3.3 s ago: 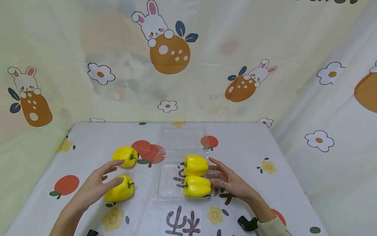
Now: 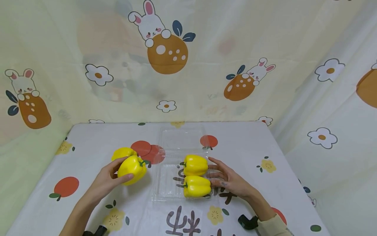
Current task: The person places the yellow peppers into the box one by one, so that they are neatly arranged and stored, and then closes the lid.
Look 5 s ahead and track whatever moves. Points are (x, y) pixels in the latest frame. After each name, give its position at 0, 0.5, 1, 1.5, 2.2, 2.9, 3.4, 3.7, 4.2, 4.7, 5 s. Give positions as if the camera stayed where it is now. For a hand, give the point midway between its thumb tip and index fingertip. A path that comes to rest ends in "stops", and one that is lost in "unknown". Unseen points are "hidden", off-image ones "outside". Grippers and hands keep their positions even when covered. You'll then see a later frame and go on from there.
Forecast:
yellow bell pepper: (132, 170) (144, 169) (157, 172) (165, 176) (169, 180) (169, 181) (169, 183) (170, 186) stops
left hand: (141, 164) (153, 163) (167, 167) (175, 170) (179, 175) (179, 176) (179, 178) (179, 179) (179, 180) (179, 180) (179, 176)

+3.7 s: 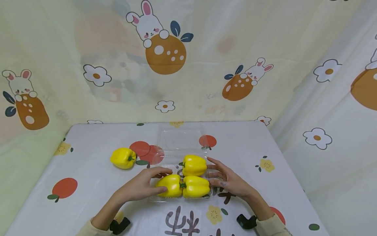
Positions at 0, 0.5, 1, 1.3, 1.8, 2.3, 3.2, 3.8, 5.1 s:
left hand: (178, 179) (178, 180) (178, 180) (177, 176) (166, 164) (146, 151) (134, 148) (135, 153) (132, 156)

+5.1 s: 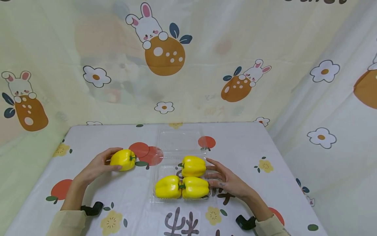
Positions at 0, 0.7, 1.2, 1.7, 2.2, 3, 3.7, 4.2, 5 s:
yellow bell pepper: (123, 160) (124, 157) (129, 157) (134, 157) (139, 158) (148, 160) (154, 161) (158, 162) (161, 162)
left hand: (132, 157) (132, 152) (137, 153) (142, 153) (146, 154) (155, 156) (162, 157) (165, 158) (169, 158)

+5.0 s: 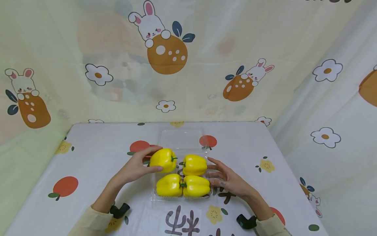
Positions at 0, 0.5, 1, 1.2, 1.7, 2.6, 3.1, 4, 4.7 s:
left hand: (171, 157) (173, 158) (174, 158) (175, 159) (177, 160) stops

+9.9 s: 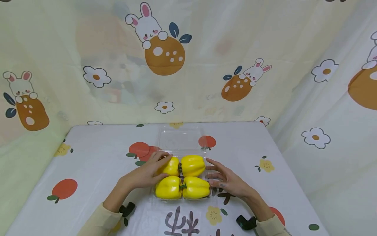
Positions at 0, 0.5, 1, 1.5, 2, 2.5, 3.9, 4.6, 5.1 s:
clear plastic box lid: (181, 140) (181, 140) (181, 140) (181, 140) (181, 140) (181, 140) (181, 137) (181, 131) (180, 130)
left hand: (178, 164) (177, 164) (172, 153) (163, 143) (160, 139) (161, 140) (164, 140) (164, 137) (162, 140)

